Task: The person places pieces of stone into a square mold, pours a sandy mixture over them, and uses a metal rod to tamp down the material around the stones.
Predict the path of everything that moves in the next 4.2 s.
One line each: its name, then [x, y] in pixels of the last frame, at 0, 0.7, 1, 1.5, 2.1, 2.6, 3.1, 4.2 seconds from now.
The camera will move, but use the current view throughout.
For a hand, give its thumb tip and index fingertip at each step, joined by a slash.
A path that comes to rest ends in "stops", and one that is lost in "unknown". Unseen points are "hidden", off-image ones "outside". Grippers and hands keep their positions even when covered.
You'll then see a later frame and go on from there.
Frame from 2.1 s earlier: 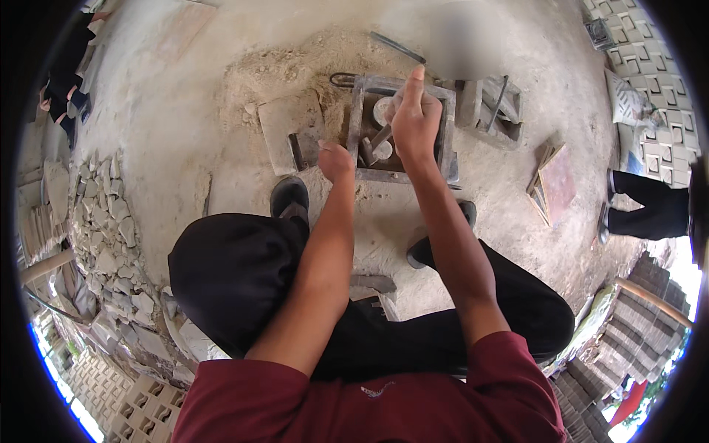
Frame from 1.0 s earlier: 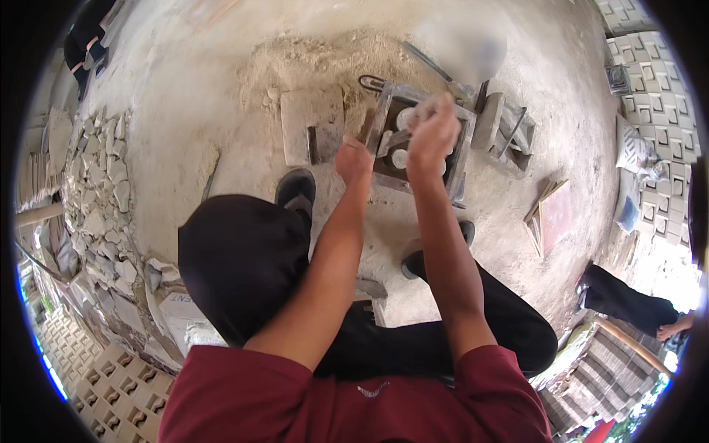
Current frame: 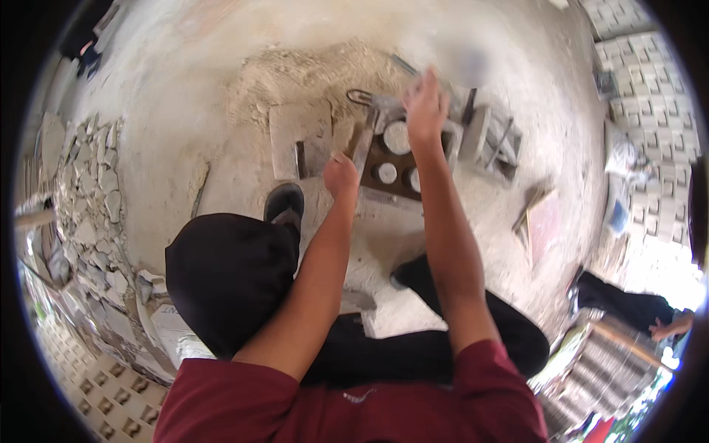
small metal tamping hammer: [390, 110] [388, 136] [384, 159] [383, 165] [378, 151] [382, 147] [392, 124] [380, 155]
right hand: [421, 66]/[408, 92] [409, 100]/[395, 130] [405, 129]/[393, 166] [400, 131]/[390, 168] [397, 116]/[386, 150] [408, 105]/[396, 139] [411, 74]/[404, 103] [399, 128]/[387, 159]

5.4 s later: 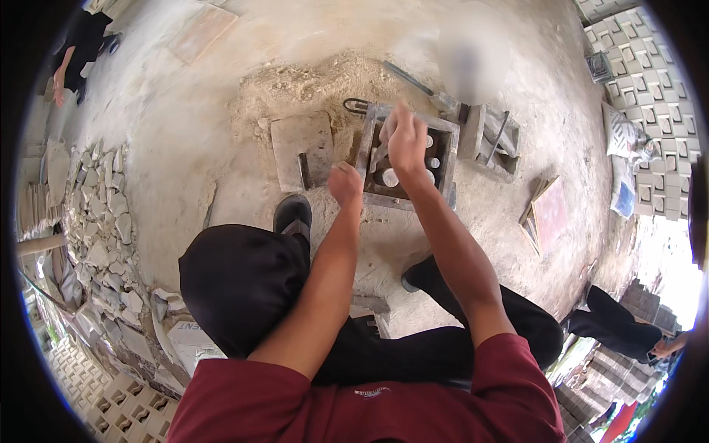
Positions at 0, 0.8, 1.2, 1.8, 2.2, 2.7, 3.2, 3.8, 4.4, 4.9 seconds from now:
small metal tamping hammer: [383, 147] [392, 118] [381, 138] [389, 168] [387, 168] [404, 158] [398, 165] [412, 158] [415, 164] [426, 179]
right hand: [404, 104]/[398, 139] [414, 70]/[406, 102] [409, 98]/[399, 132] [413, 121]/[404, 159] [403, 120]/[404, 156] [440, 82]/[441, 132] [407, 130]/[408, 161] [424, 144]/[430, 159] [441, 140]/[432, 162] [456, 158]/[443, 176]

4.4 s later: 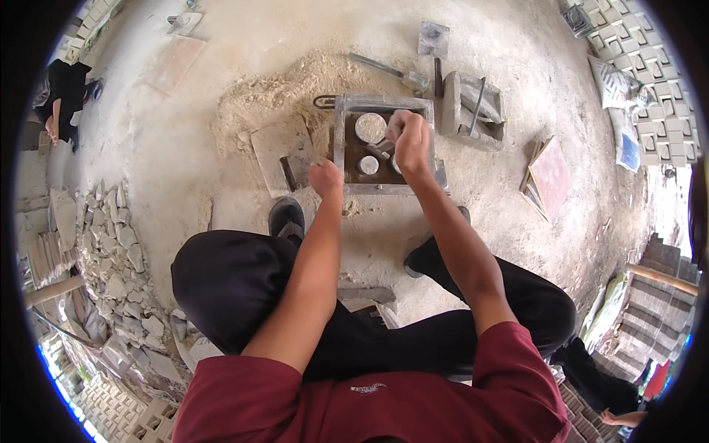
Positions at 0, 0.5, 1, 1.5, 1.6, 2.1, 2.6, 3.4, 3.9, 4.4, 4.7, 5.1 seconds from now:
small metal tamping hammer: [384, 146] [397, 158] [395, 169] [381, 176] [378, 175] [369, 177] [357, 176] [403, 168] [393, 133] [403, 127] [415, 129] [412, 139]
right hand: [406, 116]/[401, 140] [424, 131]/[414, 152] [418, 137]/[407, 161] [409, 166]/[408, 186] [403, 165]/[404, 185] [396, 165]/[395, 187] [378, 155]/[377, 175] [451, 145]/[421, 161] [426, 81]/[411, 111] [417, 103]/[420, 120] [439, 98]/[441, 120] [424, 111]/[426, 137]

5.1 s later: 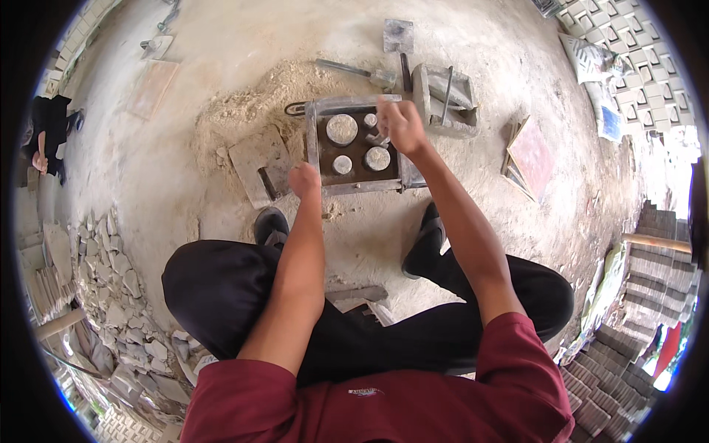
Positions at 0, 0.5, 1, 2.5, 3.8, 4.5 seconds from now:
small metal tamping hammer: [381, 136] [401, 146] [409, 154] [360, 156] [340, 147] [382, 120]
right hand: [390, 107]/[395, 132] [427, 103]/[420, 133] [441, 117]/[427, 142] [388, 112]/[380, 141] [340, 121]/[346, 138] [388, 95]/[401, 109]

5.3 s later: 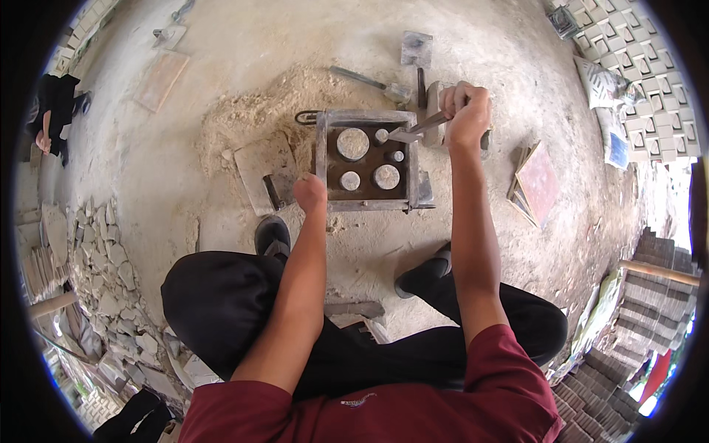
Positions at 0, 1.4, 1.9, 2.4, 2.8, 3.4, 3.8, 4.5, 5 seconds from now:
small metal tamping hammer: [421, 126] [331, 123] [324, 143] [324, 169] [328, 180] [332, 164] [361, 157] [378, 159] [381, 154]
right hand: [468, 85]/[461, 109] [333, 91]/[341, 108] [327, 119]/[340, 136] [322, 144]/[343, 161] [330, 151]/[348, 173] [340, 111]/[342, 147] [398, 100]/[378, 135] [404, 123]/[396, 152] [412, 120]/[403, 144]

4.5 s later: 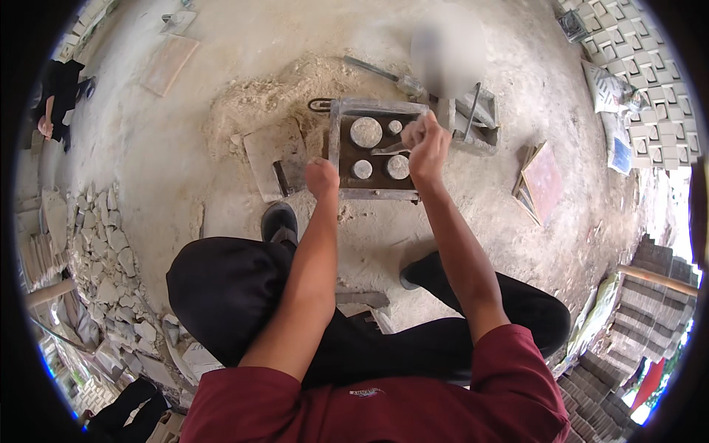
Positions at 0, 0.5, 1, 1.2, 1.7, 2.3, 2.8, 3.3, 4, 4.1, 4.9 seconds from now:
small metal tamping hammer: [394, 148] [397, 144] [388, 151] [378, 154] [387, 162] [383, 169] [356, 149] [354, 121] [348, 110] [353, 108] [374, 99]
right hand: [422, 115]/[412, 142] [429, 112]/[419, 135] [408, 121]/[408, 148] [403, 119]/[395, 146] [428, 127]/[410, 148] [414, 138]/[398, 161] [374, 112]/[366, 139] [381, 75]/[368, 103] [381, 59]/[378, 93] [384, 57]/[378, 90] [404, 53]/[409, 79]

